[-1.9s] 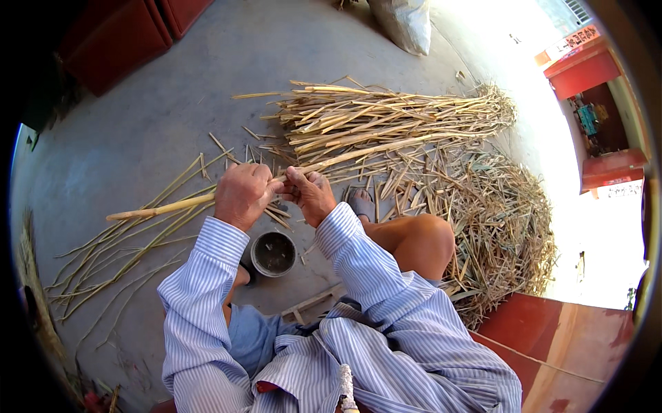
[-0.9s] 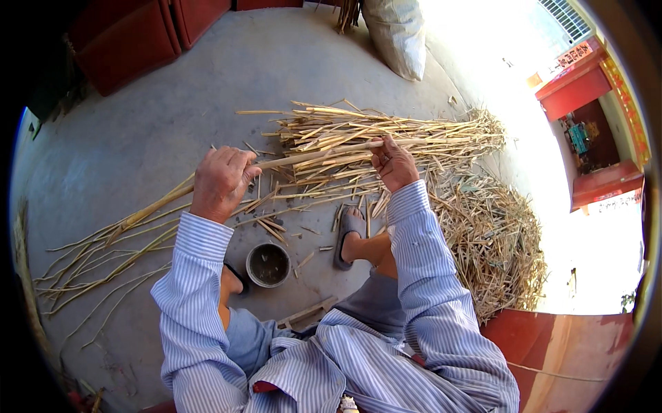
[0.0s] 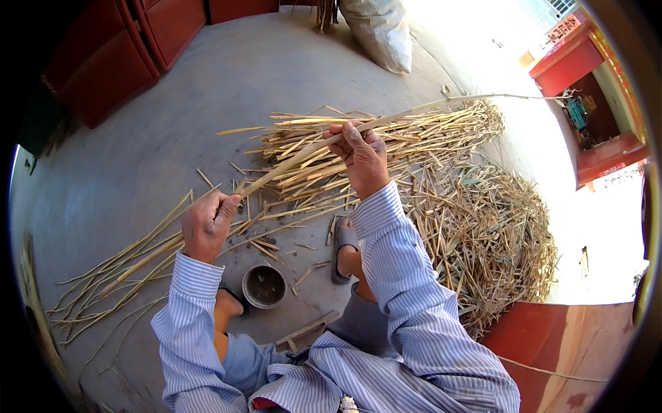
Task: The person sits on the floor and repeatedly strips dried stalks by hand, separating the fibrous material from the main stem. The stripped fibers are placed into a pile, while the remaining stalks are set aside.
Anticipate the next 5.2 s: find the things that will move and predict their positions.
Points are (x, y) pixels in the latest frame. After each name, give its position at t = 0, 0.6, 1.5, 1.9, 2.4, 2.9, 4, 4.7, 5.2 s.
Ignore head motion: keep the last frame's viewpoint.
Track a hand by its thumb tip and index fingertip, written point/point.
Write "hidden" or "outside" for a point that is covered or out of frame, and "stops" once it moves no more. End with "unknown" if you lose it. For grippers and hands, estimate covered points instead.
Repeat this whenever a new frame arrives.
long dried stalk with yellow-green core: (300, 157) (284, 164) (282, 151) (286, 159) (284, 168) (274, 164) (289, 166) stops
left hand: (240, 199)/(225, 207) (161, 173)/(161, 184) (227, 185)/(216, 195) (232, 198)/(221, 202) (240, 176)/(228, 170) (241, 184)/(233, 186) (242, 198)/(228, 195) (228, 205)/(219, 199) (255, 194)/(244, 198)
right hand: (351, 124)/(343, 124) (345, 128)/(335, 137) (328, 142)/(322, 143) (360, 122)/(353, 123) (333, 131)/(330, 140) (337, 130)/(333, 131) (347, 127)/(337, 131) (389, 119)/(380, 120) (391, 116)/(379, 119)

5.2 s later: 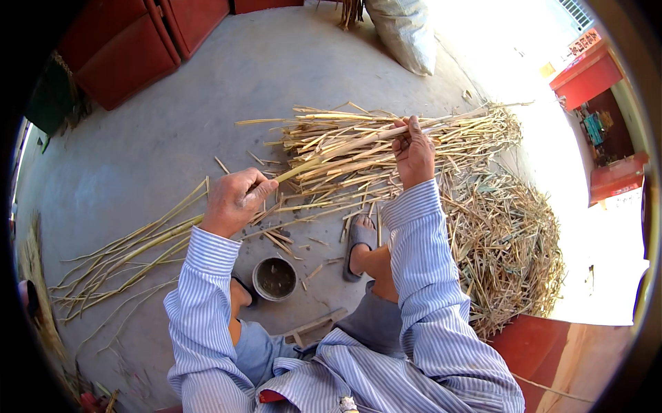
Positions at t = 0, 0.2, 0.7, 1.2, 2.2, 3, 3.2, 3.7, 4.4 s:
long dried stalk with yellow-green core: (316, 160) (302, 165) (306, 161) (305, 161) (306, 163) (289, 177) (287, 179) (288, 187) (304, 167)
left hand: (275, 184)/(264, 188) (269, 185)/(257, 194) (284, 187)/(266, 186) (270, 189)/(249, 201) (218, 210)/(202, 205) (246, 184)/(243, 189) (266, 203)/(258, 197) (232, 180)/(232, 184) (260, 192)/(252, 200)
right hand: (416, 117)/(404, 119) (360, 133)/(348, 128) (351, 124)/(343, 130) (352, 125)/(338, 129) (396, 117)/(382, 122) (349, 132)/(341, 128) (345, 137)/(337, 128) (345, 160)/(338, 150) (418, 116)/(399, 110)

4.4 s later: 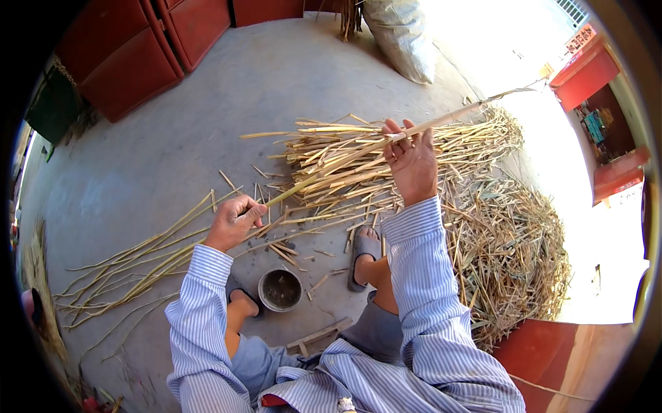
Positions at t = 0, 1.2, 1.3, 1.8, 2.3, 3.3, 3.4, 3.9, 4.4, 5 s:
long dried stalk with yellow-green core: (308, 182) (299, 187) (298, 188) (299, 182) (307, 182) (306, 184) (307, 186) (306, 190) (306, 184) (296, 191)
left hand: (266, 207)/(259, 214) (250, 207)/(237, 220) (246, 208)/(237, 221) (271, 204)/(261, 212) (278, 207)/(264, 211) (256, 222)/(239, 224) (251, 226)/(236, 228) (265, 215)/(256, 217) (273, 211)/(255, 212) (271, 210)/(257, 209)
right hand: (418, 129)/(399, 123) (339, 153)/(328, 157) (336, 160)/(326, 162) (332, 152)/(325, 154) (332, 154)/(329, 164) (395, 126)/(387, 133) (402, 127)/(394, 134) (422, 132)/(414, 130) (380, 139)/(373, 143) (381, 141)/(372, 144)

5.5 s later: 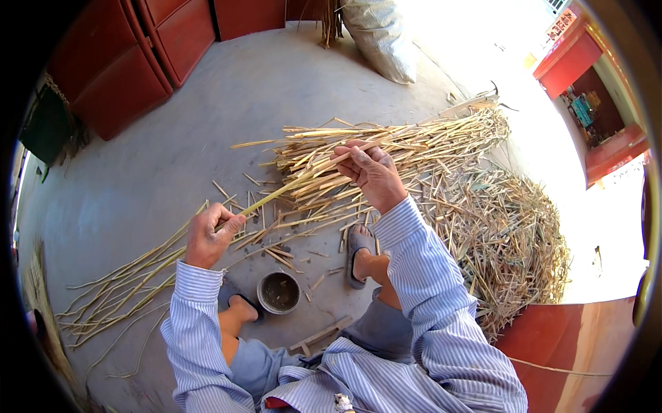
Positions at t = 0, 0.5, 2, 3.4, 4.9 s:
long dried stalk with yellow-green core: (277, 193) (273, 192) (249, 215) (276, 200) (286, 217)
left hand: (244, 217)/(230, 222) (236, 230)/(220, 233) (261, 210)/(254, 212) (258, 221)/(249, 223) (274, 230)/(264, 226)
right hand: (359, 145)/(350, 142) (340, 139)/(338, 148) (338, 142)/(328, 144) (344, 140)/(341, 146) (418, 142)/(419, 142)

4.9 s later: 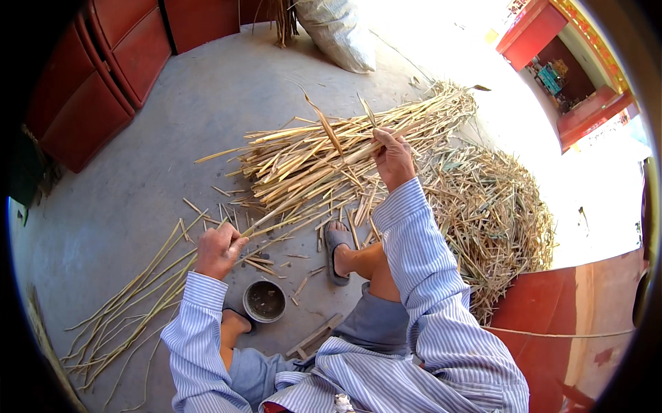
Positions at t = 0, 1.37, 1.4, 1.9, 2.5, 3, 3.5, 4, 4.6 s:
long dried stalk with yellow-green core: (253, 227) (233, 224) (231, 224) (222, 220) (212, 225) (212, 230) (210, 227) (200, 247) (198, 241)
left hand: (245, 241)/(234, 240) (230, 233)/(224, 234) (229, 232)/(223, 233) (226, 227)/(214, 228) (215, 225)/(210, 229) (225, 227)/(219, 228) (197, 206)/(197, 212) (204, 219)/(195, 216) (177, 209)/(173, 210)
right hand: (378, 131)/(379, 130) (278, 176)/(272, 169) (275, 176)/(269, 170) (270, 159)/(270, 164) (261, 205)/(261, 205) (288, 145)/(284, 151) (282, 156)/(272, 156) (283, 148)/(276, 154) (273, 145)/(271, 155)

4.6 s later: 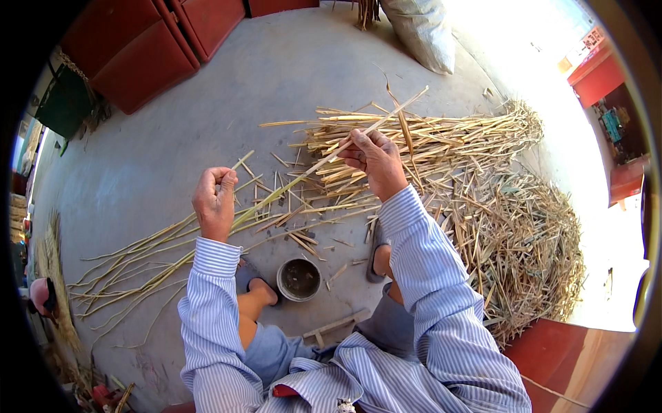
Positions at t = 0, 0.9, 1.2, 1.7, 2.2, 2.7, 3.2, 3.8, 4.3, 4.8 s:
long dried stalk with yellow-green core: (253, 210) (253, 211) (245, 225) (238, 222) (236, 233) (225, 229) (228, 235) (171, 273) (164, 266) (164, 266)
thin dried stalk with tan sheath: (362, 211) (362, 211) (362, 211) (362, 211) (362, 211) (362, 211) (362, 211) (362, 211) (362, 211) (319, 204)
left hand: (238, 171)/(232, 171) (263, 177)/(262, 180) (255, 177)/(240, 173) (300, 189)/(294, 182) (240, 164)/(230, 164) (290, 197)/(283, 196) (269, 211)/(262, 208) (230, 235)/(232, 230) (202, 221)/(201, 215) (216, 225)/(210, 218)
right hand: (357, 129)/(351, 138) (352, 136)/(343, 145) (359, 139)/(352, 147) (338, 145)/(326, 157) (333, 151)/(323, 161) (325, 150)/(324, 156) (471, 128)/(461, 131) (403, 147)/(399, 147) (348, 219)/(354, 216) (343, 217)/(345, 215)

